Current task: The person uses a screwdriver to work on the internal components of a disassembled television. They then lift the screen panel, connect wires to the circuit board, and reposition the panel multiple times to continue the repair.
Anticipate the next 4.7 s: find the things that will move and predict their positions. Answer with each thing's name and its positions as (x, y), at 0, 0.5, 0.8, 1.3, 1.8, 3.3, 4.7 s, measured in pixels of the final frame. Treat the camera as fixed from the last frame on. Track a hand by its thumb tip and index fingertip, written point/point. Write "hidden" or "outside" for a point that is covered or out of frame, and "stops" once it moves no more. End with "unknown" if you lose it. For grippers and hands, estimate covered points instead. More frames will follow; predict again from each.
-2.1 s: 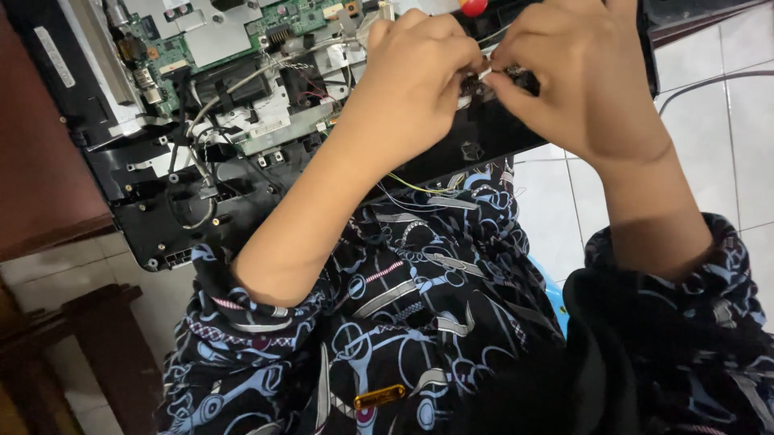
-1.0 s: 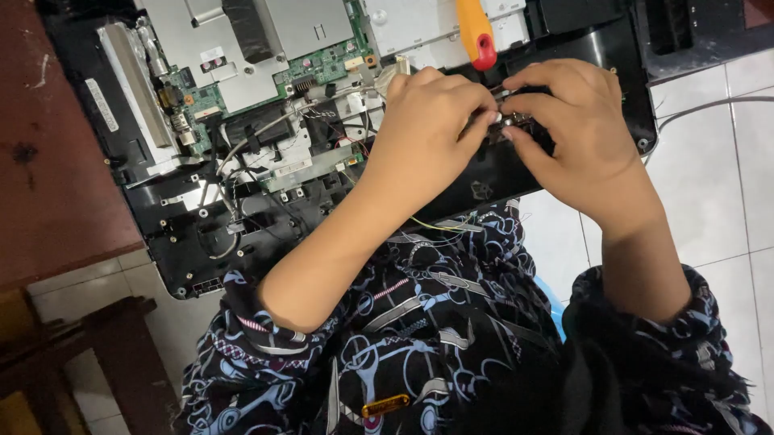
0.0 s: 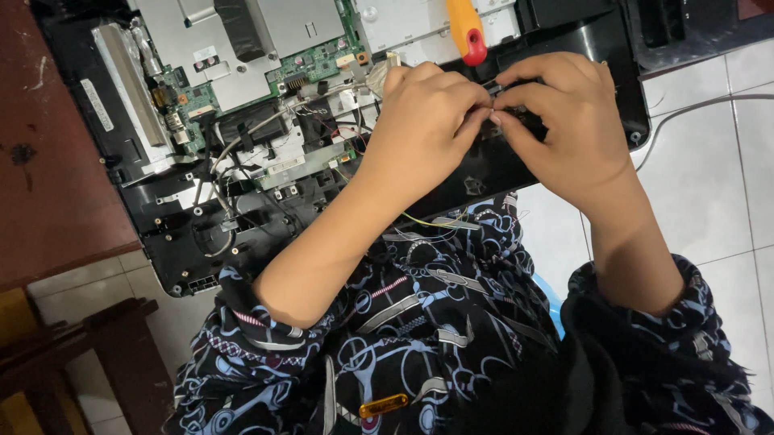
left hand: (485, 111)/(484, 110) (473, 114)/(485, 113) (474, 115)/(474, 123) (470, 115)/(469, 122) (461, 119)/(462, 127) (469, 113)/(456, 113) outside
right hand: (498, 111)/(496, 109) (501, 110)/(506, 119) (498, 113)/(504, 119) (505, 111)/(507, 123) (493, 113)/(502, 121) (507, 110)/(491, 95) outside

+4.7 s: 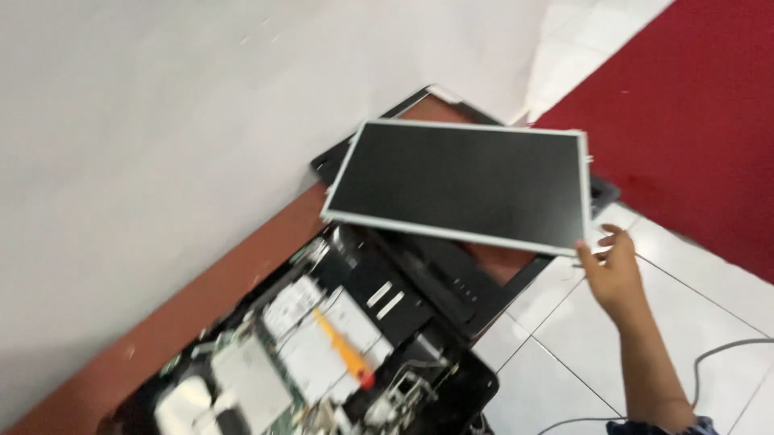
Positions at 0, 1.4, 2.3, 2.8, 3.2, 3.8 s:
LCD screen panel with metal frame: (460, 184) (395, 188) outside (406, 422) (328, 433) (247, 386)
left hand: outside/(534, 413) (224, 195)/(201, 235) outside outside outside outside

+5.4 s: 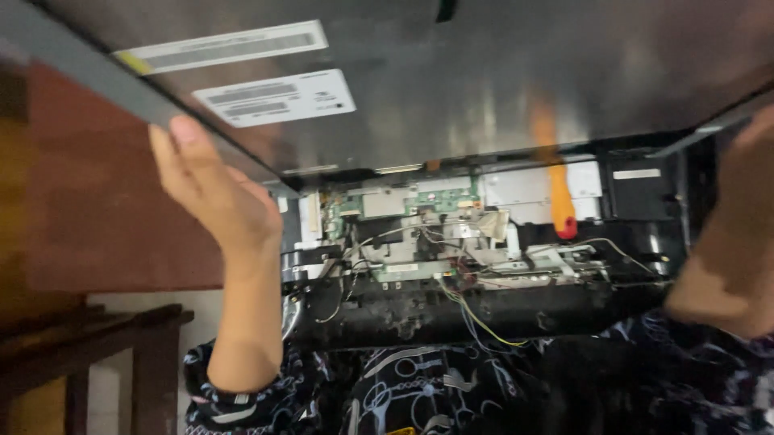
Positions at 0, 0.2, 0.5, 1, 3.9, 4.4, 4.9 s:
LCD screen panel with metal frame: (423, 79) (408, 85) (424, 93) (381, 107) outside outside (595, 228)
thin yellow-green wires: (481, 324) (481, 324) (481, 324) (481, 324) outside outside outside
left hand: (170, 127)/(156, 104) (217, 143)/(183, 110) (220, 124)/(202, 111) (176, 177)/(172, 155) unknown

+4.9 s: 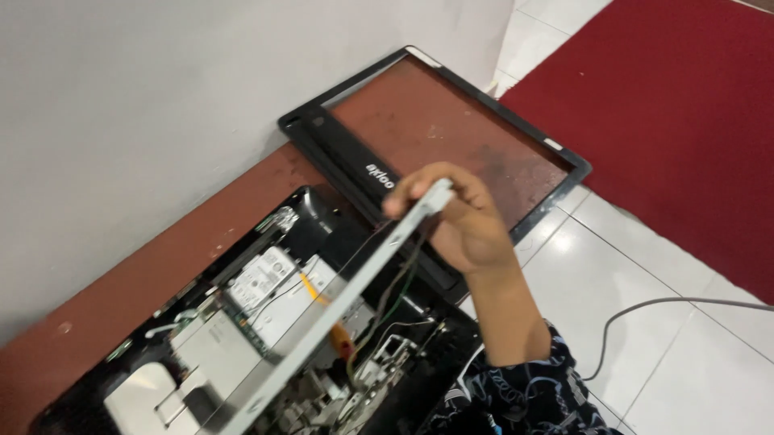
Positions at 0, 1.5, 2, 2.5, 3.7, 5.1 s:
LCD screen panel with metal frame: (339, 308) (218, 384) (162, 397) (166, 393) (152, 400) (151, 395)
thin yellow-green wires: (389, 308) (349, 323) stops
grey braided display cable: outside outside outside outside (239, 421) outside
left hand: (25, 421)/(59, 401) outside outside outside outside outside

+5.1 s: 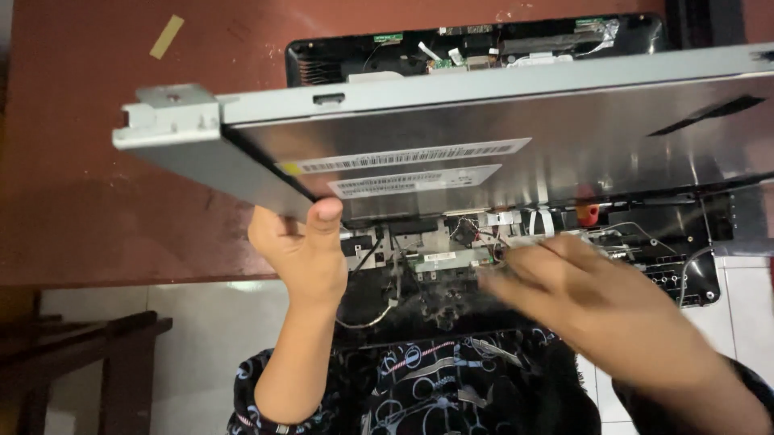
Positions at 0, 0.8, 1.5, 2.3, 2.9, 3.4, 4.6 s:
LCD screen panel with metal frame: (484, 139) (459, 124) (468, 165) (456, 186) (452, 195) (454, 186) (460, 172)
grey braided display cable: (417, 280) (464, 323) (502, 327) (490, 329) (485, 332) (475, 339) (477, 328)
left hand: (328, 202)/(323, 203) (320, 188)/(313, 176) (335, 173)/(329, 174) (343, 155)/(331, 131) (340, 165)/(330, 167) (341, 155)/(330, 148) (347, 144)/(322, 117)
right hand: (546, 307)/(511, 277) (474, 209)/(474, 221) (516, 203)/(504, 207) (505, 193)/(482, 204) (521, 235)/(482, 203) (492, 207)/(473, 209) (486, 222)/(473, 203)

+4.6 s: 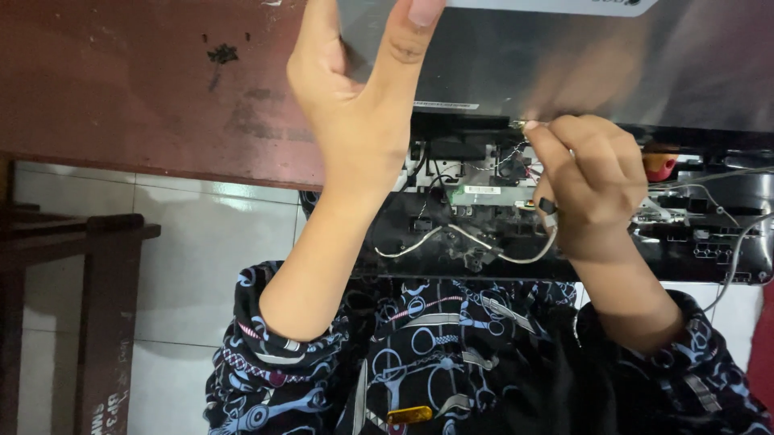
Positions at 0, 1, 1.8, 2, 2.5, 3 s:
LCD screen panel with metal frame: (556, 63) outside outside outside outside outside
grey braided display cable: (525, 261) (530, 246) (519, 251) stops
left hand: outside outside/(392, 14) (419, 7)/outside outside outside outside
right hand: (551, 147)/(533, 126) (556, 150)/(539, 117) (532, 161)/(529, 123) (539, 139)/(528, 118) (535, 132)/(522, 121) (530, 152)/(524, 127)

